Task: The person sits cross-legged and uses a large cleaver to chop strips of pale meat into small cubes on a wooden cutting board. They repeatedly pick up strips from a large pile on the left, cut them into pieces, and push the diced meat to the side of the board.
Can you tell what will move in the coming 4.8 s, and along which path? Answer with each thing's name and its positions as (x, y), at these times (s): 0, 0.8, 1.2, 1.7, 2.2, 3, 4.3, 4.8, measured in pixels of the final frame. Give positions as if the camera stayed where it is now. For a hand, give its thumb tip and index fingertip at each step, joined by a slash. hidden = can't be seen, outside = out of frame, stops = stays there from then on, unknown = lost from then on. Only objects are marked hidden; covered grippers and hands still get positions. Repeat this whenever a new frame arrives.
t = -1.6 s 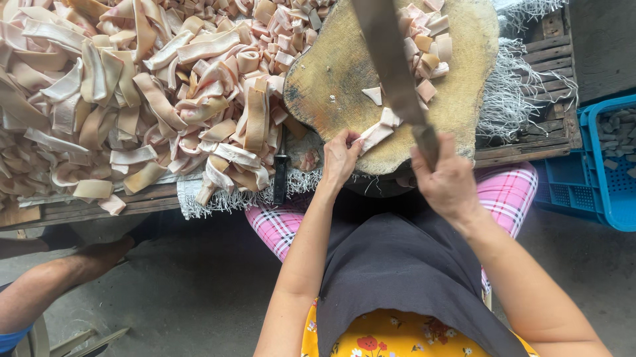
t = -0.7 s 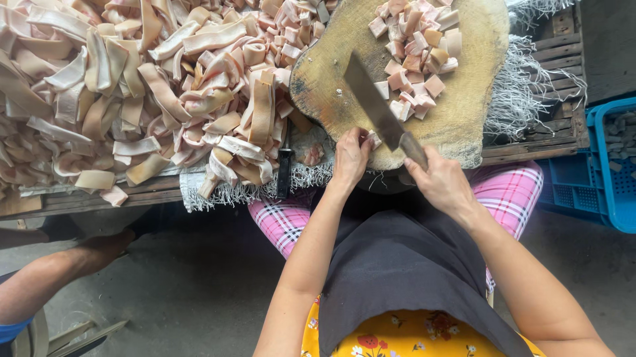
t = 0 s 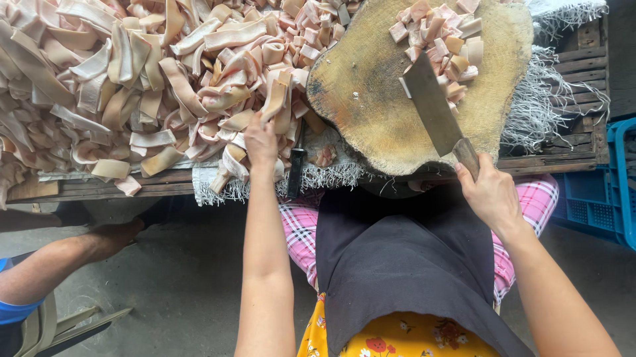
large cleaver: (437, 111) (435, 86) (410, 113) (405, 111) (418, 76) (404, 115) (421, 104) (433, 113)
tan-skinned meat strip: (275, 97) (275, 97) (275, 97) (275, 97) (275, 97) (275, 97) (276, 96) (363, 99)
heap of diced meat: (440, 48) (440, 48) (440, 48) (440, 48) (440, 48) (440, 48) (428, 47) (468, 45)
left hand: (269, 123)/(262, 112) (364, 144)/(363, 142) (364, 147)/(359, 140) (370, 144)/(364, 137) (377, 141)/(370, 137) (380, 136)/(376, 133) (285, 123)/(266, 103) (338, 115)/(348, 116)
right hand: (458, 166)/(474, 159) (455, 152)/(467, 148) (433, 164)/(450, 155) (427, 161)/(443, 155) (432, 154)/(448, 148) (428, 167)/(441, 158) (454, 143)/(470, 136) (452, 168)/(470, 165)

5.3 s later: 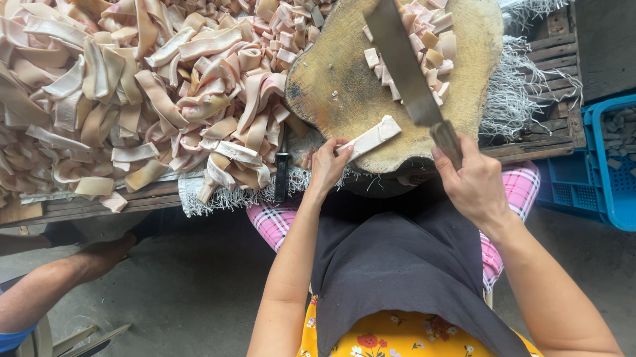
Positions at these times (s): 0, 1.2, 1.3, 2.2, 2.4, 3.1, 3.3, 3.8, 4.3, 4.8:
large cleaver: (409, 74) (412, 68) (414, 69) (374, 115) (388, 84) (408, 104) (406, 105) (407, 104) (409, 104) (409, 94)
long pink meat strip: (251, 102) (251, 102) (251, 102) (251, 102) (251, 102) (247, 99) (237, 100) (225, 81) (227, 95) (379, 124)
left hand: (351, 146)/(346, 140) (361, 144)/(356, 141) (362, 143)/(356, 141) (358, 140)/(356, 136) (339, 136)/(338, 129) (246, 105)/(242, 104) (229, 98)/(241, 101) (224, 100)/(219, 87) (203, 104)/(211, 100) (341, 129)/(351, 126)
right hand: (435, 152)/(450, 135) (433, 141)/(445, 134) (423, 146)/(437, 137) (407, 164)/(416, 155) (417, 156)/(426, 147) (436, 156)/(451, 148) (433, 155)/(449, 147) (432, 158)/(448, 148) (433, 157)/(450, 150) (438, 154)/(453, 149)

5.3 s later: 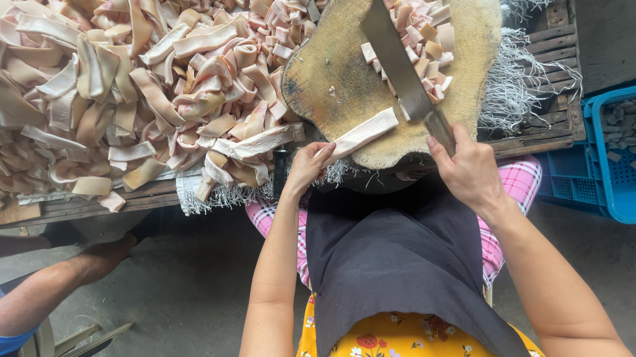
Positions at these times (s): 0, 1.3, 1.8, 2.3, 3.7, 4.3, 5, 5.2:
large cleaver: (402, 71) (413, 54) (404, 62) (387, 71) (374, 71) (362, 87) (402, 77) (479, 48)
long pink meat strip: (362, 135) (360, 137) (362, 138) (362, 139) (365, 134) (369, 132) (360, 122) hidden
left hand: (334, 144)/(333, 151) (348, 144)/(341, 143) (355, 144)/(347, 141) (360, 140)/(348, 141) (358, 136)/(352, 133) (353, 136)/(351, 128) (365, 128)/(358, 118) (422, 135)/(388, 103)
right hand: (432, 139)/(444, 128) (425, 134)/(439, 127) (426, 134)/(439, 128) (421, 138)/(432, 131) (401, 150)/(414, 140) (397, 158)/(412, 149) (426, 144)/(430, 145) (471, 126)/(485, 122)

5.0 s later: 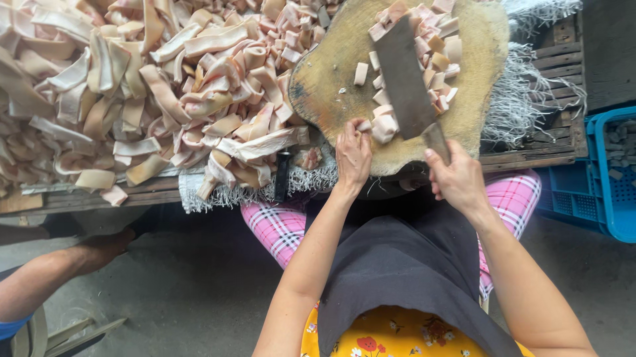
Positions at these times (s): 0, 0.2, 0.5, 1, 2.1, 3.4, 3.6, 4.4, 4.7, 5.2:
large cleaver: (407, 84) (484, 60) (467, 55) outside (432, 99) (418, 93) (419, 95) (396, 84) (405, 101) (385, 111)
long whitish meat strip: (266, 145) (266, 145) (266, 145) (266, 145) (266, 145) (267, 140) (323, 120) (372, 135) (363, 140) (366, 142)
heap of diced meat: (427, 60) (415, 58) (428, 37) outside hidden hidden hidden hidden hidden hidden
left hand: (369, 132)/(362, 122) (424, 142)/(392, 109) (440, 106)/(418, 73) outside (342, 26)/outside (276, 150)/(260, 122) (317, 142)/(305, 126) (352, 139)/(345, 139) (346, 141)/(339, 142) (355, 141)/(348, 140)
right hand: (429, 151)/(433, 152) (473, 136)/(486, 132) (456, 118)/(473, 116) (374, 19)/(387, 19) (444, 160)/(457, 151) (428, 152)/(447, 154) (429, 154)/(446, 154) (417, 155)/(433, 145) (430, 158)/(437, 159) (409, 167)/(424, 160)

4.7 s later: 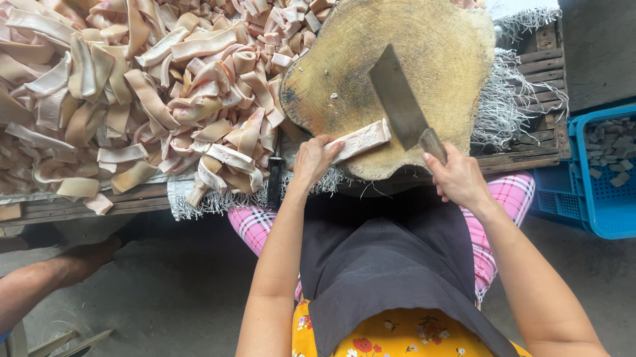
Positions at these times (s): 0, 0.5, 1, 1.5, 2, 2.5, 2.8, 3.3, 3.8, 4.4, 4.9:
large cleaver: (400, 102) (381, 112) (377, 87) (412, 62) (386, 69) (376, 103) (377, 77) (392, 67) (381, 103) (360, 120) (376, 85)
left hand: (343, 142)/(336, 143) (352, 143)/(345, 142) (355, 140)/(350, 140) (358, 140)/(347, 142) (353, 139)/(345, 137) (350, 141)/(343, 135) (354, 140)/(347, 136) (354, 138)/(350, 131) (355, 136)/(348, 137) (361, 147)/(352, 129) (306, 143)/(296, 125)
right hand: (426, 157)/(432, 158) (406, 166)/(420, 159) (400, 157)/(416, 145) (421, 139)/(433, 132) (415, 139)/(427, 129) (407, 157)/(416, 151) (402, 157)/(415, 134) (415, 145)/(429, 130) (408, 159)/(417, 156) (388, 170)/(404, 160) (410, 162)/(420, 153)

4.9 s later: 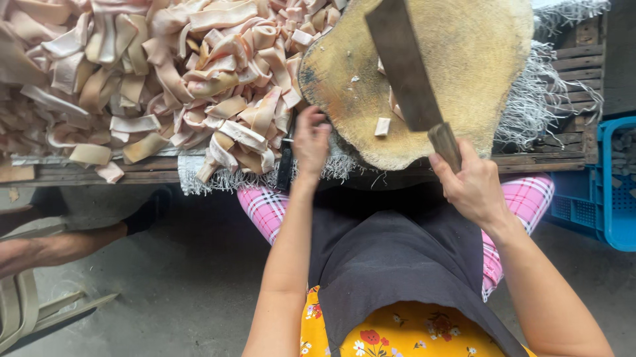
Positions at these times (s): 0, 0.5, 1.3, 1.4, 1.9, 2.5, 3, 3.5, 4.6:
large cleaver: (407, 71) (430, 95) (433, 81) (433, 62) (414, 87) (402, 100) (395, 108) (428, 62) (413, 72)
pinkish meat strip: (264, 109) (263, 105) (385, 123) (380, 121) (377, 126) (378, 129) (381, 131) (386, 129) (380, 134)
left hand: (324, 128)/(314, 107) (260, 112)/(250, 102) (364, 131)/(360, 138) (361, 127)/(354, 132) (362, 132)/(356, 131) (371, 131)/(364, 130) (379, 131)/(368, 128) (373, 134)/(366, 130) (348, 133)/(345, 122)
right hand: (435, 157)/(445, 149) (447, 152)/(463, 147) (452, 144)/(465, 142) (450, 135)/(464, 133) (442, 147)/(448, 149) (427, 156)/(439, 145) (416, 162)/(432, 156) (437, 147)/(451, 140) (434, 157)/(445, 146)

